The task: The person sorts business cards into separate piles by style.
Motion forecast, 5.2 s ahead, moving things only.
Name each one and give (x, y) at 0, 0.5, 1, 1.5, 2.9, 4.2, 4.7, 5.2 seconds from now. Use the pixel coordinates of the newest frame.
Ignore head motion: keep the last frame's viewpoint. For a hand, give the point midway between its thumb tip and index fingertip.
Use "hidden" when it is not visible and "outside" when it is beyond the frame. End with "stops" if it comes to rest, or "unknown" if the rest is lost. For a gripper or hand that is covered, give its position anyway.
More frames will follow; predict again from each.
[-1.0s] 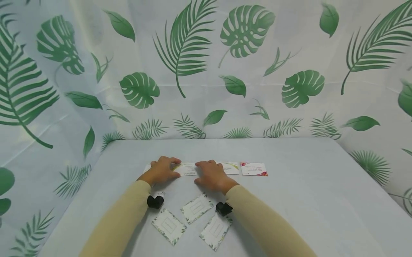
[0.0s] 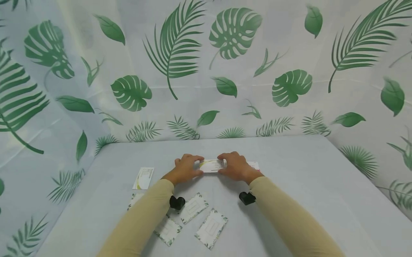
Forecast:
white business card with yellow swoosh: (211, 166) (220, 166) stops
white business card with yellow swoosh: (144, 178) (144, 178) (144, 178) (144, 178) (144, 178) (169, 180) (184, 182) (191, 182)
left hand: (211, 165) (219, 167) (218, 167) (218, 166) (153, 176) (176, 178) (190, 181) (197, 180)
right hand: (225, 164) (234, 166) (234, 167) (232, 166) (201, 179) (201, 180) (199, 180) (204, 179)

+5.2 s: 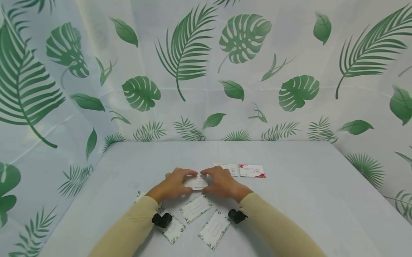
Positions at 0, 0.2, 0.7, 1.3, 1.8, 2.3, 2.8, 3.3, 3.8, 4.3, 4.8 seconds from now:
white business card with yellow swoosh: (196, 182) (199, 180) (214, 175) (224, 169) stops
left hand: (202, 181) (202, 179) (212, 174) (223, 168) (223, 168) (223, 167) (215, 176) (203, 198) (200, 201) stops
right hand: (209, 180) (213, 178) (227, 174) (238, 168) (239, 168) (238, 168) (227, 175) (209, 200) (211, 198) stops

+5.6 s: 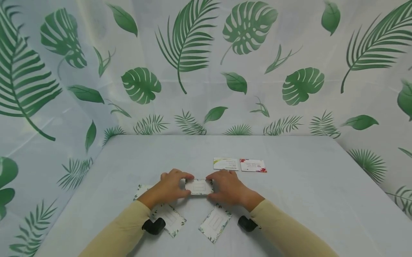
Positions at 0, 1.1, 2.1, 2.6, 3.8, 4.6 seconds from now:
business card with green leaf border: (199, 187) (198, 162) stops
business card with green leaf border: (215, 223) (215, 223) (215, 223) (215, 223) (208, 210) (205, 187)
left hand: (200, 185) (199, 160) (199, 161) (203, 169) (207, 196) (204, 186)
right hand: (214, 186) (212, 163) (213, 162) (220, 177) (223, 205) (220, 187)

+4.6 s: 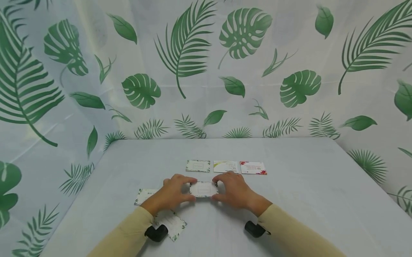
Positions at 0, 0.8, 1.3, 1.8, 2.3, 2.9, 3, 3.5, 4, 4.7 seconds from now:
business card with green leaf border: (204, 189) (199, 166) stops
business card with green leaf border: (171, 224) (171, 224) (171, 224) (171, 224) (171, 224) (171, 224) (171, 224) (169, 223) (175, 220) (181, 207)
left hand: (204, 189) (199, 165) (199, 163) (198, 163) (198, 163) (190, 184) (188, 190) (177, 215) (176, 220) (182, 207)
right hand: (220, 190) (213, 166) (212, 166) (212, 166) (212, 165) (205, 184) (201, 192) (188, 232) (193, 230) (199, 205)

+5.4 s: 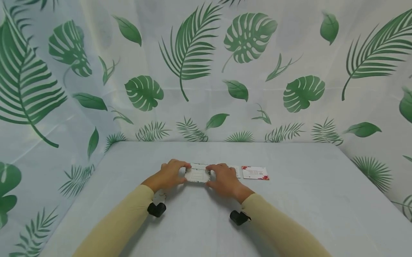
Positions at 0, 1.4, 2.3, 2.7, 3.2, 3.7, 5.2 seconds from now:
green leaf business card with dark lettering: (158, 198) (158, 198) (158, 198) (157, 199) (177, 188) (190, 186) (199, 165)
left hand: (197, 174) (199, 167) (183, 178) (183, 178) (184, 182) (185, 185) (196, 166)
right hand: (213, 176) (209, 167) (175, 208) (171, 210) (193, 199) (205, 195) (215, 168)

